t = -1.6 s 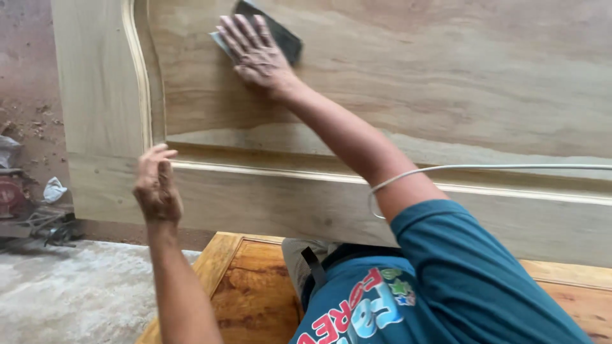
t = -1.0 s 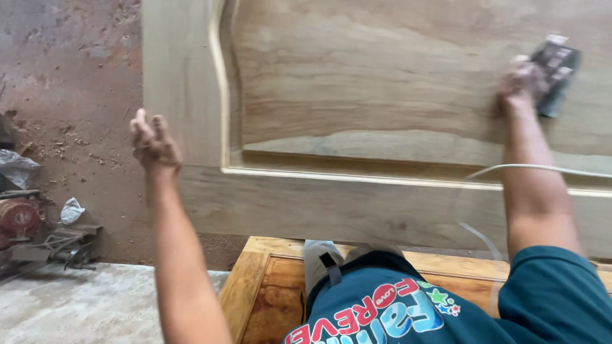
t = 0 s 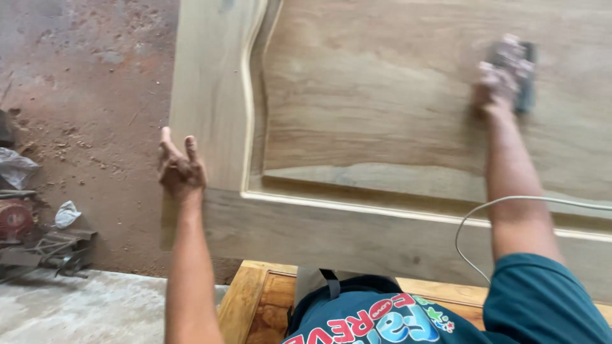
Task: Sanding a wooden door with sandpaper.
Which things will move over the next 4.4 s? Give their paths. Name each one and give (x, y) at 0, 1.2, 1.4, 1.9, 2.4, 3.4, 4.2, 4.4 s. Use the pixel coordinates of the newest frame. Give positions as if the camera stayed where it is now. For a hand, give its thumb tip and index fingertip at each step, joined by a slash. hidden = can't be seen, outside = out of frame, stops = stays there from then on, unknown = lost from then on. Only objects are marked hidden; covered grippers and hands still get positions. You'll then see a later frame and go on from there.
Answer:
dark grey folded sandpaper: (516, 75) (538, 45) (600, 77) outside (493, 7) outside outside outside
left hand: (188, 138)/(164, 131) (195, 134)/(165, 126) (198, 134)/(165, 126) (194, 131)/(161, 125) (196, 131)/(165, 124) (198, 129)/(167, 121) (198, 126)/(167, 119) (199, 125)/(166, 117)
right hand: (487, 70)/(503, 51) (511, 30)/(518, 17) (569, 57)/(572, 58) outside (467, 4)/outside (296, 2)/outside outside outside

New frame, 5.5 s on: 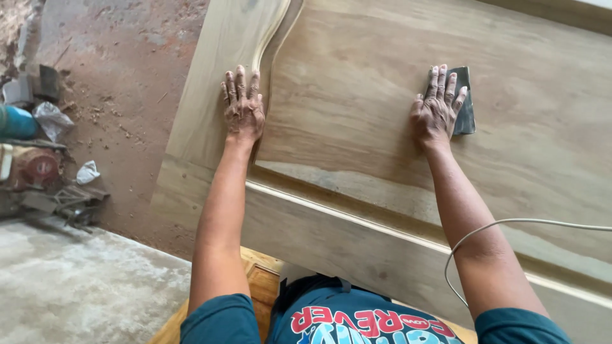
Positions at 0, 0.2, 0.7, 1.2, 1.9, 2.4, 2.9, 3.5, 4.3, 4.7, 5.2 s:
dark grey folded sandpaper: (455, 99) (454, 98) (452, 96) (454, 94) (388, 120) (361, 125) (336, 123) (337, 116) (350, 117) (307, 73) (278, 50)
left hand: (260, 95)/(255, 70) (256, 75)/(242, 50) (272, 25)/outside (279, 16)/outside (265, 41)/(249, 16) (260, 58)/(264, 31) (254, 62)/(261, 39) (251, 58)/(259, 33) (232, 54)/(253, 32) (221, 9)/(242, 4) outside
right hand: (419, 97)/(437, 67) (416, 98)/(435, 69) (416, 95)/(433, 65) (419, 93)/(437, 63) (357, 117)/(372, 90) (332, 116)/(350, 91) (310, 111)/(329, 88) (314, 108)/(341, 90) (353, 119)/(352, 114) (313, 85)/(334, 81) (279, 67)/(286, 58)

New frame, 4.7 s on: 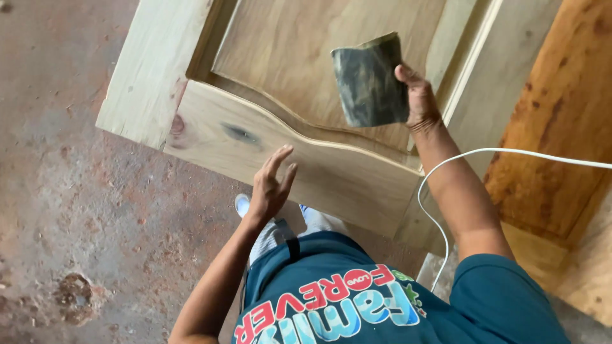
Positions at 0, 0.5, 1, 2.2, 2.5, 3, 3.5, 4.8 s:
dark grey folded sandpaper: (369, 82) (328, 118) (289, 102) (296, 64) (312, 63) (310, 85) (314, 100) (256, 97)
left hand: (296, 167)/(292, 146) (272, 135)/(283, 101) (279, 139)/(293, 130) (279, 39)/(303, 38) (286, 80)/(295, 74) (272, 115)/(282, 101) (277, 120)/(280, 117) (263, 54)/(291, 108)
right hand: (395, 71)/(381, 55) (350, 115)/(339, 109) (313, 108)/(302, 109) (317, 84)/(310, 90) (309, 91)/(313, 72) (297, 108)/(314, 97) (297, 126)/(314, 116) (238, 122)/(237, 104)

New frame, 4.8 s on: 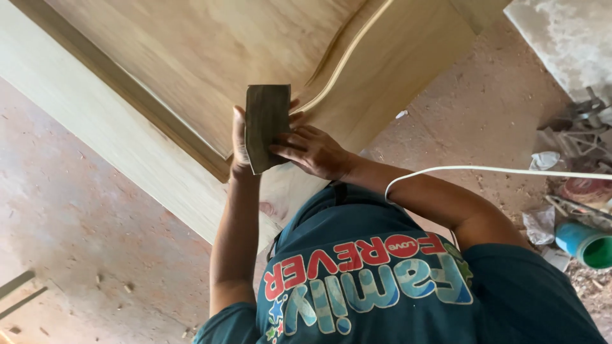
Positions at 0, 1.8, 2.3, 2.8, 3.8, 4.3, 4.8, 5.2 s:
dark grey folded sandpaper: (268, 126) (297, 117) (298, 118) (245, 140) (283, 113) (254, 125) (268, 107) (298, 121)
left hand: (229, 102)/(288, 95) (327, 134)/(314, 97) (327, 133)/(315, 96) (259, 143)/(261, 121) (300, 141)/(288, 111) (236, 121)/(243, 123) (255, 101)/(257, 97) (284, 139)/(285, 125)

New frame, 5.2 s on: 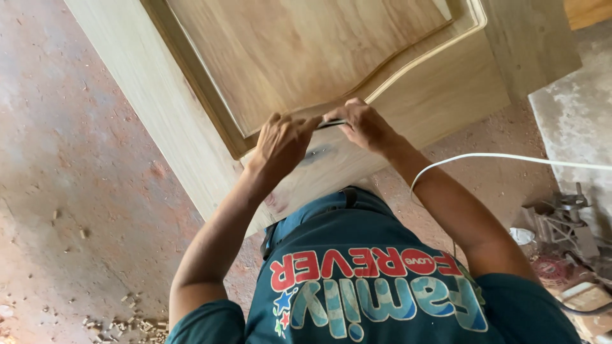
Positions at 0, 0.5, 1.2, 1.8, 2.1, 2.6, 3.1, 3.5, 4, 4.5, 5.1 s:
dark grey folded sandpaper: (325, 124) (324, 141) (307, 134) (328, 127) (308, 128) (302, 134) (282, 145) (333, 126) (265, 120) (282, 124) (263, 154)
left hand: (307, 136)/(313, 124) (294, 138)/(296, 116) (282, 129)/(292, 122) (301, 121)/(309, 113) (288, 120)/(298, 114) (279, 126)/(292, 119) (264, 141)/(272, 130) (304, 121)/(311, 114) (260, 127)/(261, 126) (274, 129)/(275, 124) (250, 153)/(256, 140)
right hand: (340, 124)/(329, 116) (340, 134)/(336, 121) (318, 109)/(313, 112) (342, 104)/(333, 108) (335, 106)/(322, 111) (336, 113)/(316, 115) (298, 118)/(293, 120) (342, 108)/(334, 106) (290, 117)/(290, 114) (303, 116)/(297, 120) (280, 139)/(270, 137)

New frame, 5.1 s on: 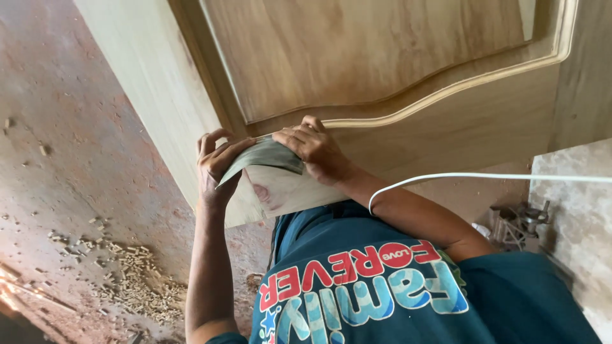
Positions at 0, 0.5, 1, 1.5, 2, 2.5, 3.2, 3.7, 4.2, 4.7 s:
dark grey folded sandpaper: (263, 157) (368, 142) (355, 143) (320, 152) (295, 154) (336, 153) (316, 159) (377, 144) (301, 159) (362, 153)
left hand: (249, 153)/(257, 139) (349, 134)/(355, 121) (334, 127)/(342, 119) (303, 138)/(314, 129) (277, 146)/(290, 133) (312, 141)/(324, 129) (289, 145)/(304, 133) (350, 131)/(361, 121) (279, 147)/(289, 136) (339, 135)/(348, 127)
right hand: (285, 142)/(275, 137) (387, 126)/(375, 121) (375, 128)/(362, 123) (349, 135)/(336, 128) (319, 136)/(308, 132) (356, 133)/(346, 130) (337, 134)/(325, 131) (395, 132)/(384, 122) (327, 139)/(316, 134) (382, 126)/(377, 118)

